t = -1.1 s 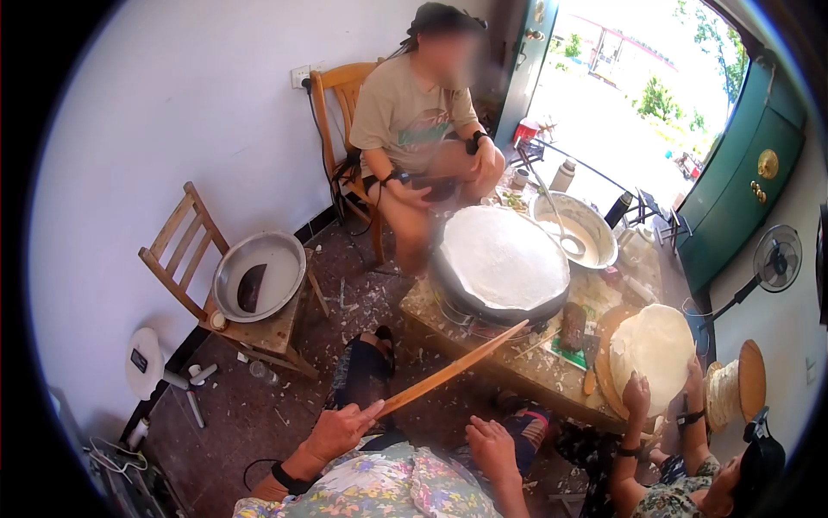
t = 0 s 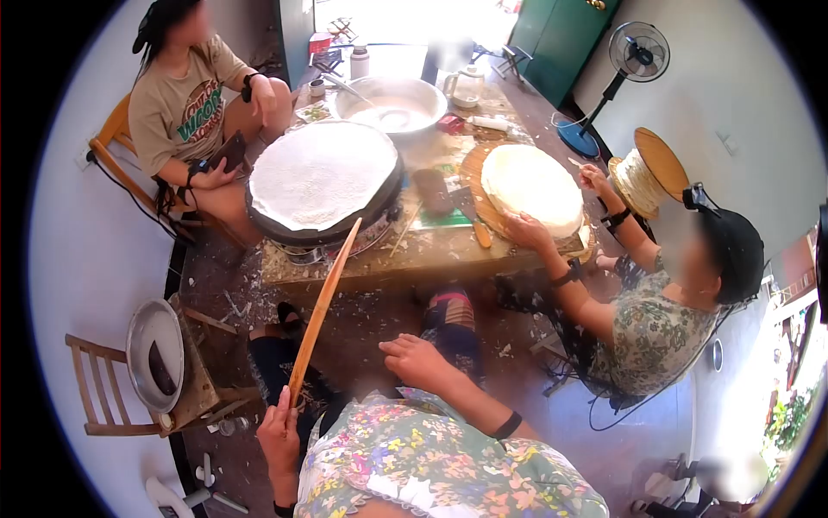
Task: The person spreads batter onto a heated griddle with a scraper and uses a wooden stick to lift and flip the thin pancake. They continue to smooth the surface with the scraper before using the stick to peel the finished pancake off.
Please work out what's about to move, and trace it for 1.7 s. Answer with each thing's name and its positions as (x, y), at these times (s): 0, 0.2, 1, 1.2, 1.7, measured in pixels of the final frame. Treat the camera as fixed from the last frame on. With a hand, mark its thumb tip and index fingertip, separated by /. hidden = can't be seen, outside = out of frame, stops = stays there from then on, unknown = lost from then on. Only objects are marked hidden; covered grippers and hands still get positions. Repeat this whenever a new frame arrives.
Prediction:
long wooden stick: (321, 308) (296, 302) (243, 296) (243, 316) (239, 323)
left hand: (292, 411)/(284, 386) (279, 405)/(269, 381) (251, 401)/(237, 381) (254, 415)/(240, 395) (252, 417)/(237, 399)
right hand: (394, 370)/(391, 365) (389, 372)/(393, 367) (406, 275)/(403, 271) (397, 214)/(392, 209) (378, 188)/(375, 190)

